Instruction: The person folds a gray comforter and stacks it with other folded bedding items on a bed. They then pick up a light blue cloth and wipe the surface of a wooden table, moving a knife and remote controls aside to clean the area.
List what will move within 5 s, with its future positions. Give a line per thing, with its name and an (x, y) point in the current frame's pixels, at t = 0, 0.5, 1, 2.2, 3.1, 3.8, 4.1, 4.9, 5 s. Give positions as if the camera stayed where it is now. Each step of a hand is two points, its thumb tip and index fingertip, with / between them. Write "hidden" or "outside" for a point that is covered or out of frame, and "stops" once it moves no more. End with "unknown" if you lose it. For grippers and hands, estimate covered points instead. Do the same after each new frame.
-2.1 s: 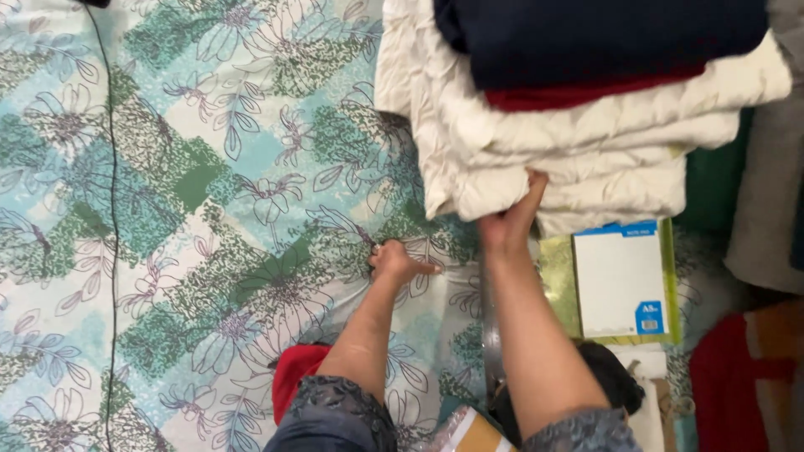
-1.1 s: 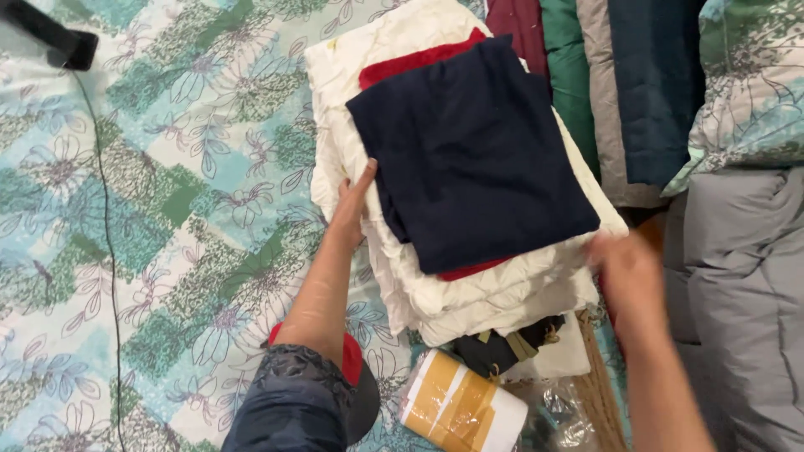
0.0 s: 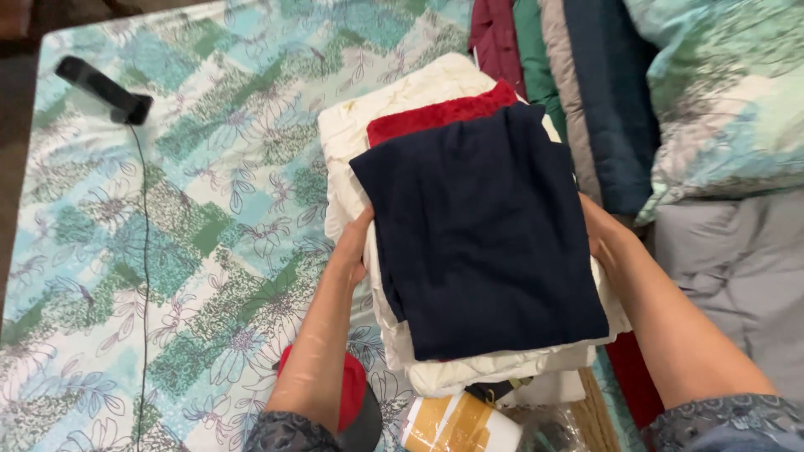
stack of folded white, red and navy bedding: (471, 226) (504, 243) (767, 345) outside outside outside stops
left hand: (373, 204)/(388, 210) (366, 232)/(379, 205) outside outside outside outside outside outside outside
right hand: (550, 181)/(528, 204) (670, 238)/(597, 234) outside outside outside outside outside outside outside

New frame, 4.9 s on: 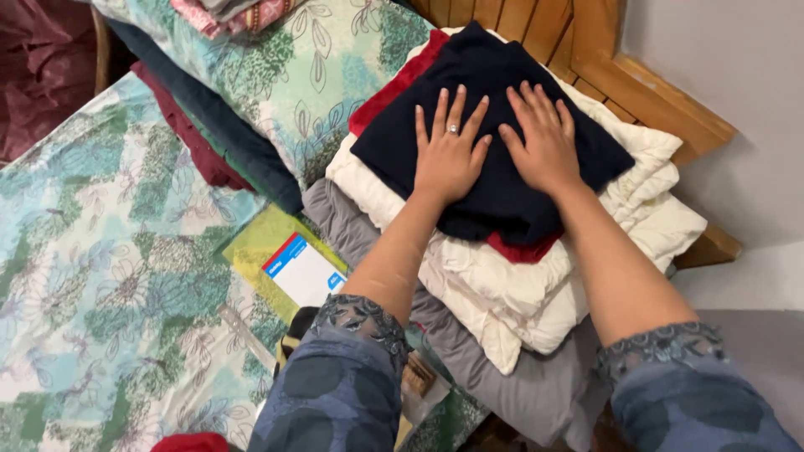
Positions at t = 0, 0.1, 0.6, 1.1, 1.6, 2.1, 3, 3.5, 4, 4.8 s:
white package with yellow tape: (293, 423) (293, 423) (293, 423) (293, 423) (304, 434) outside outside (498, 235) (536, 105) (526, 132)
left hand: (488, 142)/(485, 100) (485, 169)/(481, 127) (354, 325)/(369, 311) outside outside outside outside/(295, 449) (475, 267)/(468, 221) (447, 255)/(451, 237) (269, 434)/(282, 417)
right hand: (502, 129)/(512, 89) (502, 131)/(513, 89) (510, 195)/(532, 151) (403, 388)/(401, 379) (318, 424)/(349, 397) outside/(321, 420) outside/(351, 426) (557, 279)/(596, 232) (583, 116)/(623, 112) (456, 297)/(475, 269)

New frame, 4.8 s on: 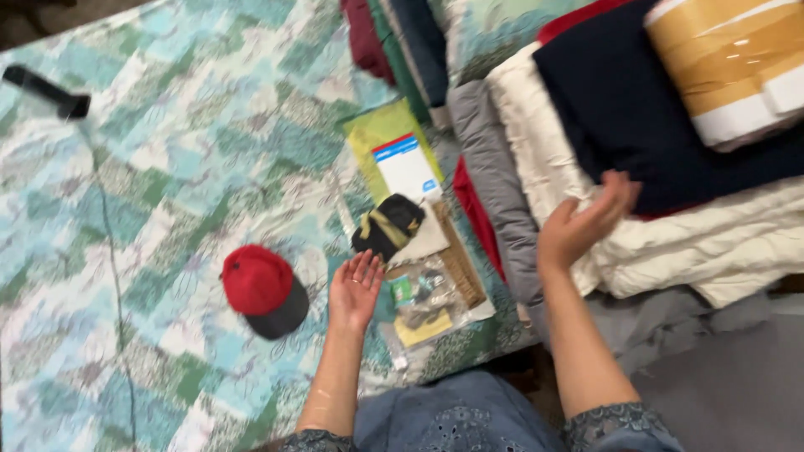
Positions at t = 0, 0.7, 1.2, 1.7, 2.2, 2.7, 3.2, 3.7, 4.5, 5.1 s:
red cap with dark brim: (264, 289) (264, 289) (264, 289) (271, 287) (241, 300) (301, 269) (410, 153) outside outside hidden
light blue cloth: hidden (358, 290) (273, 360) (236, 426) (214, 430) (295, 357) (351, 254) (422, 170) (435, 121) (391, 212)
left hand: (348, 264)/(361, 256) (295, 377)/(311, 370) (278, 387)/(255, 364) (223, 415)/(211, 395) (186, 421)/(185, 408) (265, 313)/(285, 311) (314, 213)/(337, 211) (387, 127)/(402, 127) (400, 87)/(413, 88) (364, 202)/(360, 183)
right hand: (573, 203)/(610, 178) (386, 307)/(384, 298) (285, 365)/(286, 355) (307, 312)/(318, 320) (281, 317)/(279, 313) (361, 299)/(345, 290) (427, 229)/(429, 213) (494, 69)/(500, 54) outside (414, 135)/(401, 135)

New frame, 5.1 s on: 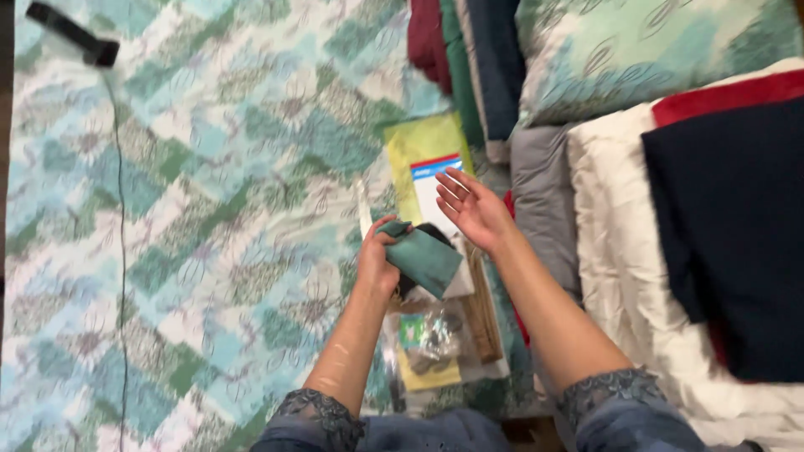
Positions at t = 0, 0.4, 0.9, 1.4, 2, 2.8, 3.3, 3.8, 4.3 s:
light blue cloth: (422, 257) (365, 306) (355, 328) (368, 322) (371, 334) (368, 360) (379, 365) (372, 372) (343, 415)
black pouch with olive strap: (431, 239) (431, 239) (417, 253) (449, 199) (458, 186) stops
pile of papers, cloth bags and plastic packets: (442, 326) (442, 326) (442, 326) (442, 326) (442, 326) (450, 304) (466, 305) stops
long metal ruler: (366, 213) (366, 213) (366, 213) (366, 213) (366, 213) (366, 213) (366, 213) (366, 213) (381, 267)
left hand: (394, 241)/(393, 216) (326, 296)/(339, 285) (314, 311)/(320, 301) (332, 299)/(336, 294) (340, 308)/(343, 303) (331, 335)/(331, 331) (344, 335)/(348, 329) (337, 345)/(341, 338) (318, 385)/(320, 379)
right hand: (467, 178)/(451, 172) (439, 260)/(441, 254) (413, 260)/(418, 261) (460, 200)/(460, 191) (464, 243)/(461, 226) (478, 307)/(499, 298) (499, 296)/(511, 293) (476, 319)/(479, 302) (382, 359)/(378, 329)

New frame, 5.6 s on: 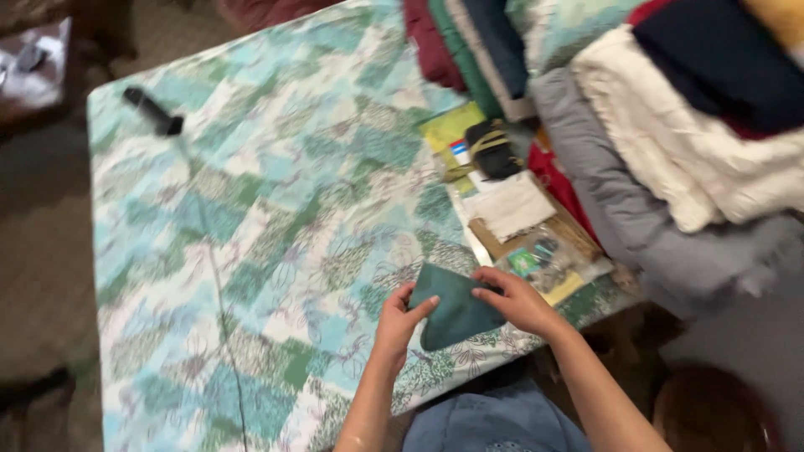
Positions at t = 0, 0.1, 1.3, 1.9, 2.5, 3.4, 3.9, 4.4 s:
light blue cloth: (452, 308) (465, 315) outside (581, 396) (585, 354) (653, 334) (671, 327) (663, 355)
left hand: (436, 302)/(433, 286) (451, 309)/(449, 293) outside (562, 394)/(557, 369) (567, 303)/(572, 318) (643, 296)/(638, 285) (642, 293)/(635, 297) (649, 342)/(635, 327)
right hand: (475, 295)/(473, 287) (487, 300)/(485, 290) outside (637, 423)/(613, 409) (687, 277)/(713, 287) (693, 289)/(685, 289) (726, 299)/(715, 303) (693, 309)/(656, 324)

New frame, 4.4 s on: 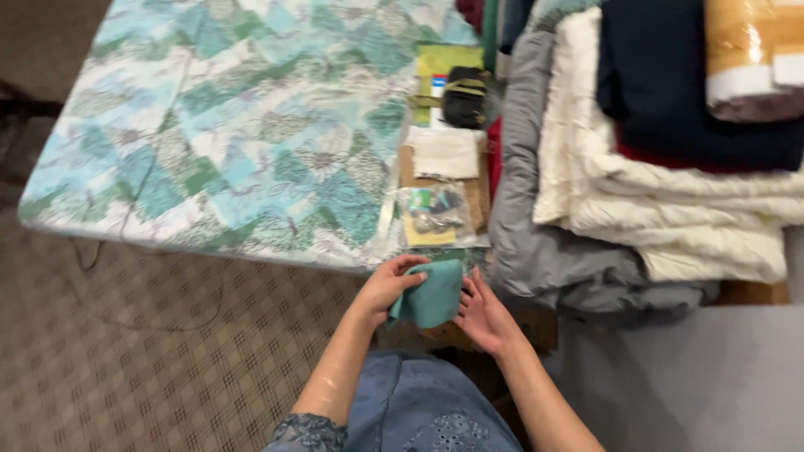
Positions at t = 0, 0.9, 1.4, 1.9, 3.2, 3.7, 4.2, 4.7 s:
light blue cloth: (428, 294) (93, 345) outside outside outside outside outside outside
left hand: (422, 276)/(426, 264) (84, 372)/(86, 342) outside outside outside outside outside outside
right hand: (477, 275)/(452, 278) (94, 325)/(100, 318) outside outside outside outside outside outside

